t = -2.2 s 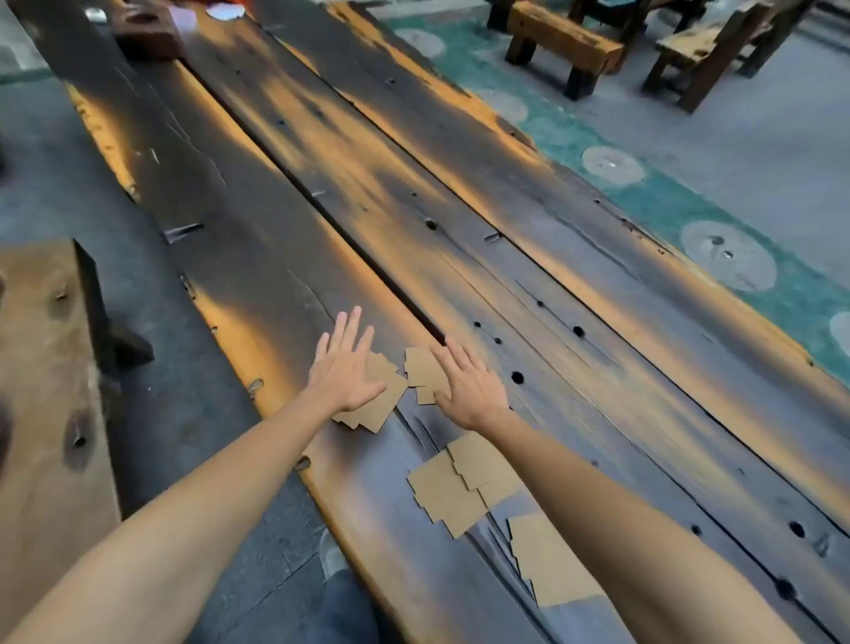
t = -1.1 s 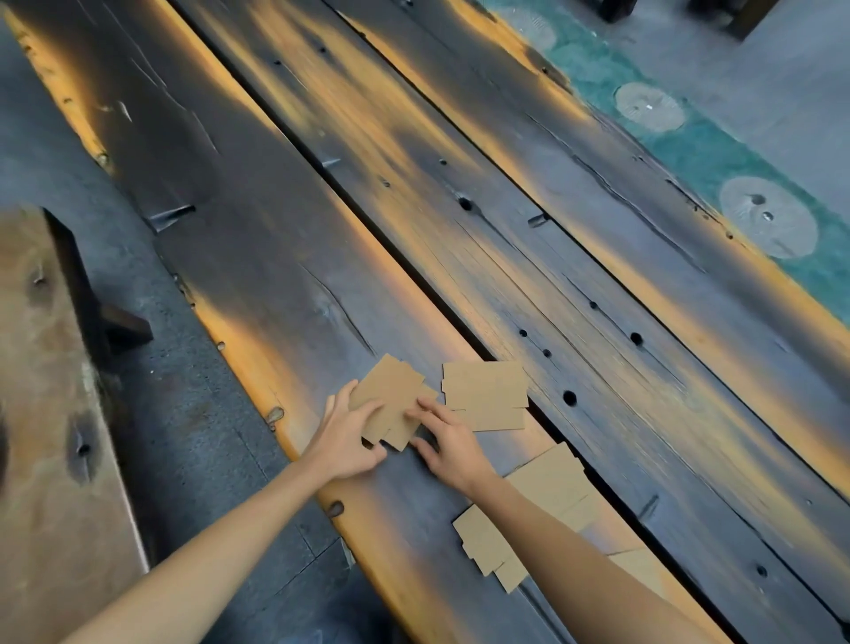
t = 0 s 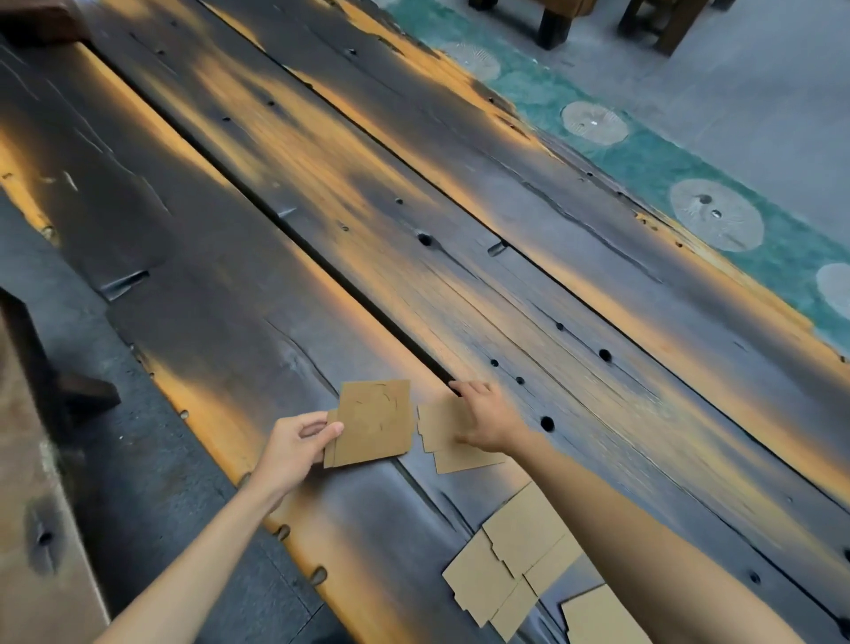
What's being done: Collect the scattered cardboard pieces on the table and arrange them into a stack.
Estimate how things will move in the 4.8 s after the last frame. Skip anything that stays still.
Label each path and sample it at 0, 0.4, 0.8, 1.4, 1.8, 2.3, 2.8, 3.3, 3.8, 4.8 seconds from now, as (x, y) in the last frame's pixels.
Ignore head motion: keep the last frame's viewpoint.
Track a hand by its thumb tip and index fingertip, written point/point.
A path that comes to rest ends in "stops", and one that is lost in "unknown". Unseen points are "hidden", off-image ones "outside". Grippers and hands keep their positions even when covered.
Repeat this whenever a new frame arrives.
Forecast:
brown cardboard piece: (371, 422) (356, 422) (389, 433) (471, 487) (502, 499) (449, 494) (435, 500) (442, 498) (476, 565) (509, 585)
brown cardboard piece: (457, 434) (454, 430) (484, 422) (503, 455) (519, 481) (460, 478) (445, 487) (450, 487) hidden hidden
brown cardboard piece: (527, 527) (527, 527) (527, 527) (527, 527) (527, 527) (524, 519) (515, 515) (563, 491) (535, 552) (498, 559)
left hand: (339, 427)/(348, 422) (327, 428)/(335, 424) (358, 429)/(369, 428) (455, 456)/(480, 446) (480, 476)/(496, 465) (419, 488)/(431, 467) (404, 501)/(416, 480) (413, 494)/(426, 477) (476, 545)/(486, 527) (471, 575)/(484, 541)
right hand: (453, 439)/(452, 382) (460, 459)/(455, 388) (505, 434)/(498, 424) (505, 513)/(492, 469) (512, 550)/(495, 498) (553, 563)/(559, 520) (491, 573)/(523, 518) (600, 520)/(585, 496) (523, 515)/(521, 504) (483, 503)/(471, 468)

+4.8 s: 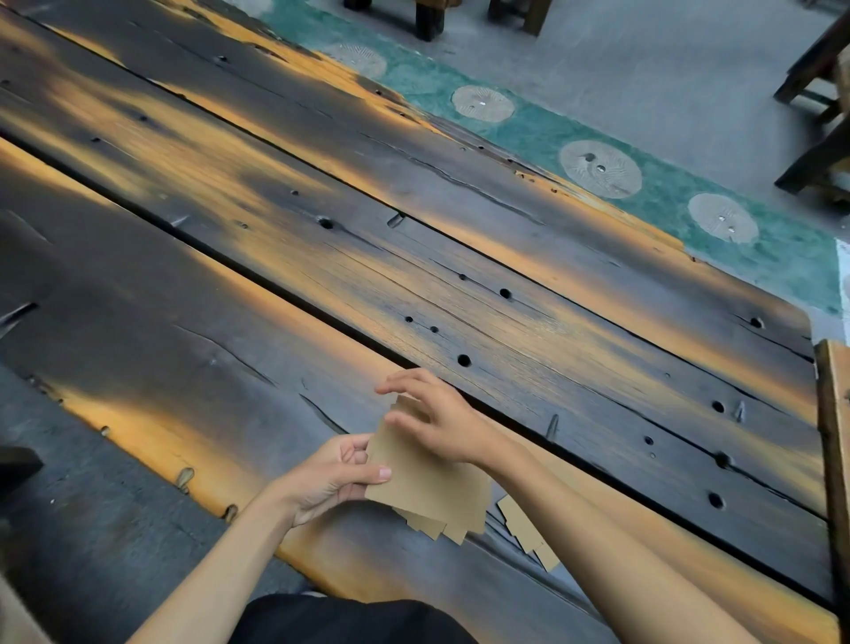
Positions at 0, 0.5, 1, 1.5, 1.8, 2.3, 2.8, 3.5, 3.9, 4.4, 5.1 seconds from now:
brown cardboard piece: (422, 471) (373, 443) (366, 451) (366, 464) (383, 472) (394, 456) (409, 454) (435, 465) (432, 468) (434, 470) (444, 453)
brown cardboard piece: (428, 471) (379, 444) (373, 451) (370, 464) hidden hidden hidden hidden hidden hidden hidden
brown cardboard piece: (438, 526) (438, 526) (434, 495) (462, 432) (424, 433) (408, 442) (421, 450) (446, 463) (443, 468) (445, 472) hidden
brown cardboard piece: (531, 531) (531, 531) (531, 531) (531, 531) (531, 531) (531, 531) (531, 531) (541, 511) (530, 522) (511, 444) (450, 447)
left hand: (393, 477)/(405, 452) (346, 468)/(352, 441) (340, 474)/(346, 448) (336, 476)/(346, 454) (355, 466)/(369, 444) (369, 462)/(384, 438) (390, 467)/(395, 446) (408, 478)/(415, 458) (404, 482)/(412, 462) (409, 477)/(414, 461) (419, 473)/(427, 454)
right hand: (391, 414)/(378, 390) (457, 463)/(466, 431) (438, 497)/(471, 442) (503, 439)/(495, 430) (492, 443)/(467, 436) (442, 463)/(447, 457) (447, 478)/(450, 466) (524, 527)/(584, 474) (543, 510)/(566, 485) (559, 468)/(553, 460) (501, 502)/(484, 492)

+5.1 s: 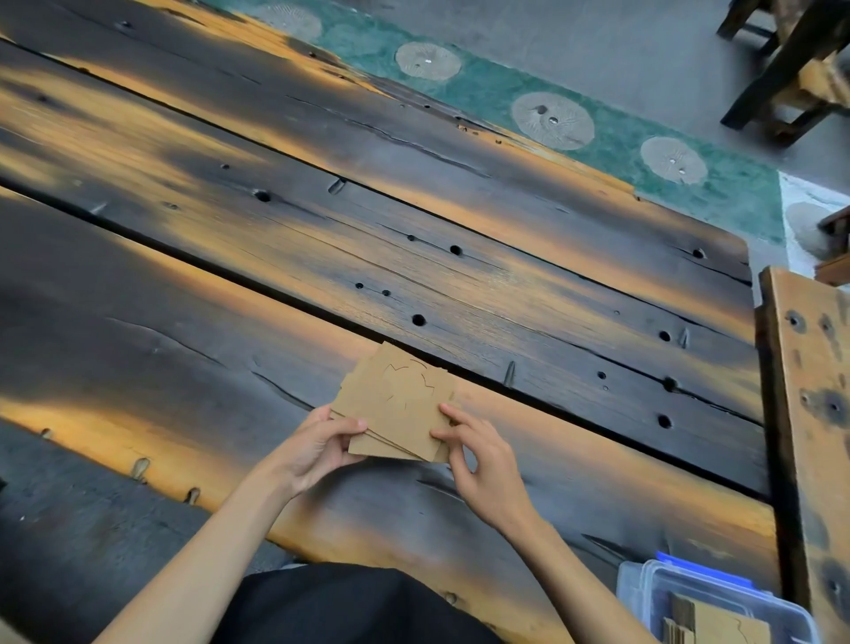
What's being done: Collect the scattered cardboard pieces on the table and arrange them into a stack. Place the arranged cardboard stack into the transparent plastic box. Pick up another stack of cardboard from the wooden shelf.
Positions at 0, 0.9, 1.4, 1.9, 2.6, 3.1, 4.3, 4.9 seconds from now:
brown cardboard piece: (394, 406) (472, 462) (619, 540) outside outside outside hidden hidden
brown cardboard piece: (400, 400) (506, 473) (727, 585) outside outside outside hidden hidden
left hand: (369, 428)/(379, 410) (428, 454)/(439, 441) (576, 532)/(586, 506) outside/(730, 633) outside (712, 630)/(689, 612) outside unknown
right hand: (453, 444)/(436, 437) (497, 498)/(528, 453) (649, 593)/(676, 547) outside outside (792, 629)/(793, 630) outside unknown

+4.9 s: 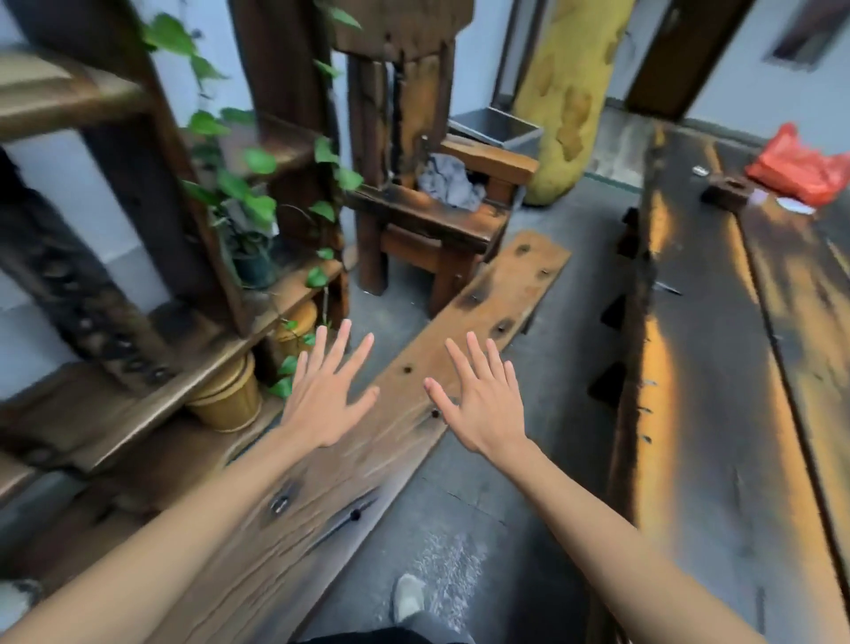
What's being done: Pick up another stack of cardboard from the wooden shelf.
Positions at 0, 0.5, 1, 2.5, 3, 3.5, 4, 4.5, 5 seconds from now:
stack of brown cardboard: (33, 73) (33, 73) (33, 73) (7, 72) (50, 71) (172, 130) (298, 212) (412, 302) (527, 433)
left hand: (376, 389)/(368, 336) (241, 262)/(215, 204) (13, 111)/outside outside outside (125, 153)/(115, 133) (254, 217)/(258, 212) (366, 303)/(370, 293) (478, 415)/(486, 401)
right hand: (430, 381)/(452, 342) (307, 239)/(312, 198) (152, 119)/(144, 73) (74, 85)/(93, 93) (121, 94)/(132, 98) (225, 153)/(230, 145) (336, 236)/(341, 227) (447, 321)/(451, 318) (565, 480)/(564, 479)

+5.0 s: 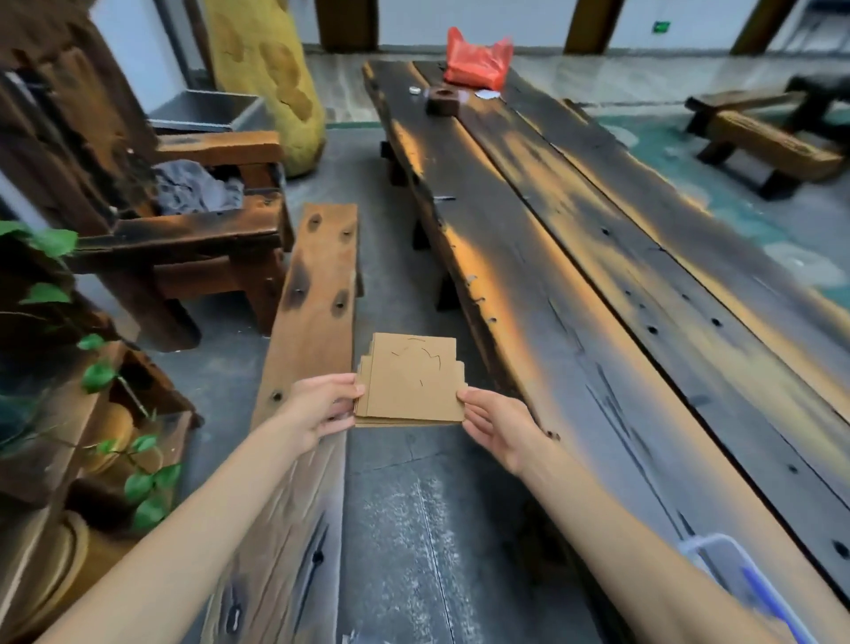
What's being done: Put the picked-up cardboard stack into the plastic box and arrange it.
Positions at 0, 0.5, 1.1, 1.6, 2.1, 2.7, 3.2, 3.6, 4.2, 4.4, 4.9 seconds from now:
stack of brown cardboard: (410, 380) (570, 466) outside outside outside outside outside outside outside outside outside
left hand: (363, 394)/(362, 379) (514, 457)/(518, 445) (701, 586)/(695, 569) (729, 621)/(735, 621) (728, 631)/(725, 625) outside/(730, 641) outside outside outside/(723, 638) outside/(739, 640) outside/(726, 632)
right hand: (458, 393)/(457, 393) (612, 502)/(608, 501) outside outside outside (754, 641)/outside outside/(755, 627) outside/(749, 637) outside/(748, 625) outside/(747, 624) outside/(757, 617)

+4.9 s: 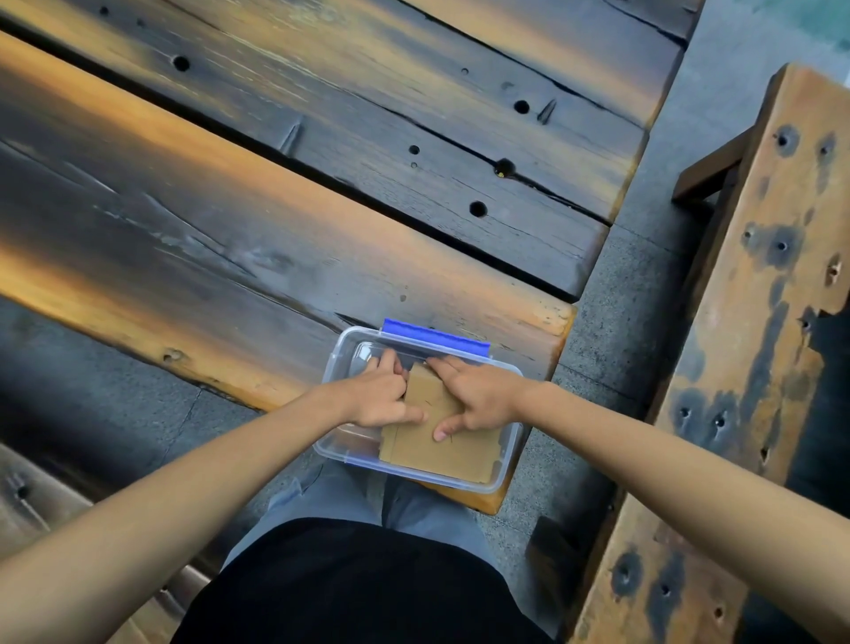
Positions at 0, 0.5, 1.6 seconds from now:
stack of brown cardboard: (442, 428) (443, 427) (437, 448)
left hand: (425, 416)/(403, 409) (432, 408)/(396, 408) (376, 335)/(374, 289)
right hand: (433, 437)/(429, 356) (430, 437)/(425, 360) (384, 393)/(396, 329)

